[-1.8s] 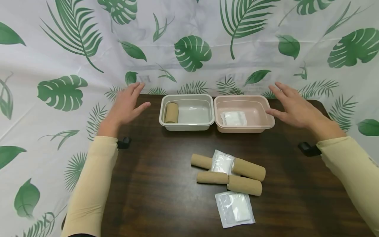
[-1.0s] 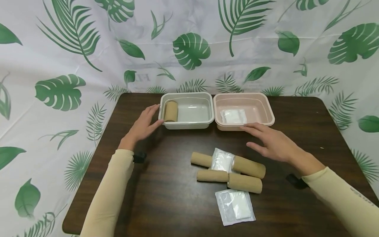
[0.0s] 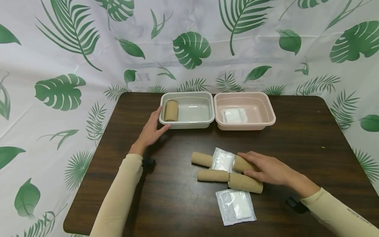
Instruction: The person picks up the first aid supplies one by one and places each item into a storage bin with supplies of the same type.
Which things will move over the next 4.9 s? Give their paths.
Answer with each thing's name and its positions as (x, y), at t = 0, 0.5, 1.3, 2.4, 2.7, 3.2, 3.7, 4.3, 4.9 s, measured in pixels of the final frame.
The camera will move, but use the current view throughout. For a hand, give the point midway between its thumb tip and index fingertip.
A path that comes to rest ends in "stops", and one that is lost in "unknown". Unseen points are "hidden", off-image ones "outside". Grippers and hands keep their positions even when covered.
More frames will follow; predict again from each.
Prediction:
tan bandage roll: (248, 165) (247, 161) (222, 134) (193, 115) stops
right hand: (243, 162) (243, 158) (220, 133) (189, 113) (186, 112) (188, 112) (191, 116) (214, 127) (233, 163)

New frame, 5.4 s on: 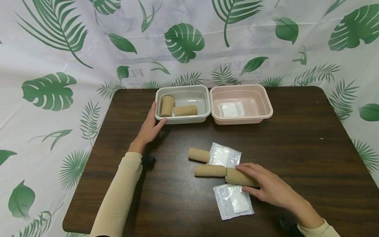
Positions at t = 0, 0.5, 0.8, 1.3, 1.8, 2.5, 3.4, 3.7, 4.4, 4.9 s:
thick tan bandage roll: (242, 177) (242, 177) (242, 177) (242, 176) (242, 172) (240, 157) (205, 115) (199, 108) (187, 105) (187, 104)
right hand: (240, 178) (242, 179) (242, 177) (242, 177) (242, 172) (241, 158) (206, 114) (200, 108) (190, 104) (191, 103)

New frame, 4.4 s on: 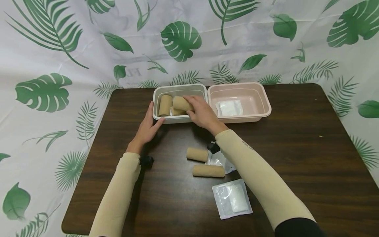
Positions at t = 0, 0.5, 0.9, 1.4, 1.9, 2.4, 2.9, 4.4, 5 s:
thick tan bandage roll: (185, 104) (185, 103) (188, 104) (188, 101) (193, 99) stops
right hand: (187, 103) (188, 102) (191, 101) (194, 103) (195, 104) (200, 111) (218, 131) (212, 174) (213, 175)

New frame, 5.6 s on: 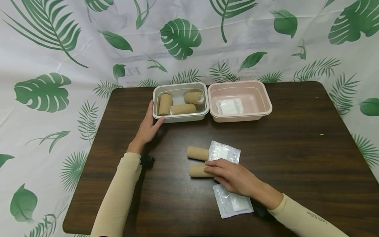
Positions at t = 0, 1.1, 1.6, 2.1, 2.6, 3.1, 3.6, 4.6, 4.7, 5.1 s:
long thin tan bandage roll: (205, 171) (195, 123) (186, 106) (183, 101) (183, 100) (185, 101) (186, 100) stops
right hand: (212, 174) (201, 128) (192, 108) (188, 103) (187, 104) (189, 103) (191, 103) (188, 105) (188, 106) (192, 110)

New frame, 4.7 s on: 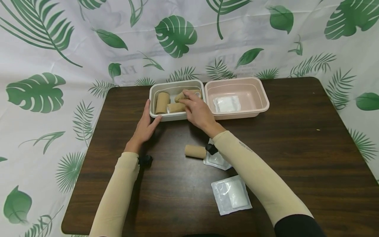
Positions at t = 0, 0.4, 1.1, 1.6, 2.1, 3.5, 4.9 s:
short tan bandage roll: (195, 151) (195, 151) (195, 151) (196, 151) (196, 151) (196, 152) (194, 111)
right hand: (185, 104) (189, 109) (196, 141) (195, 154) (196, 152) (197, 153) (196, 113)

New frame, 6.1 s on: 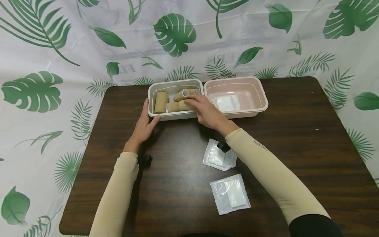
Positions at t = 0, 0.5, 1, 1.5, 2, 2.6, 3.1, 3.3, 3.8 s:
right hand: (191, 104) (191, 103) (195, 104) (204, 106) (222, 108) (255, 102) (261, 103) stops

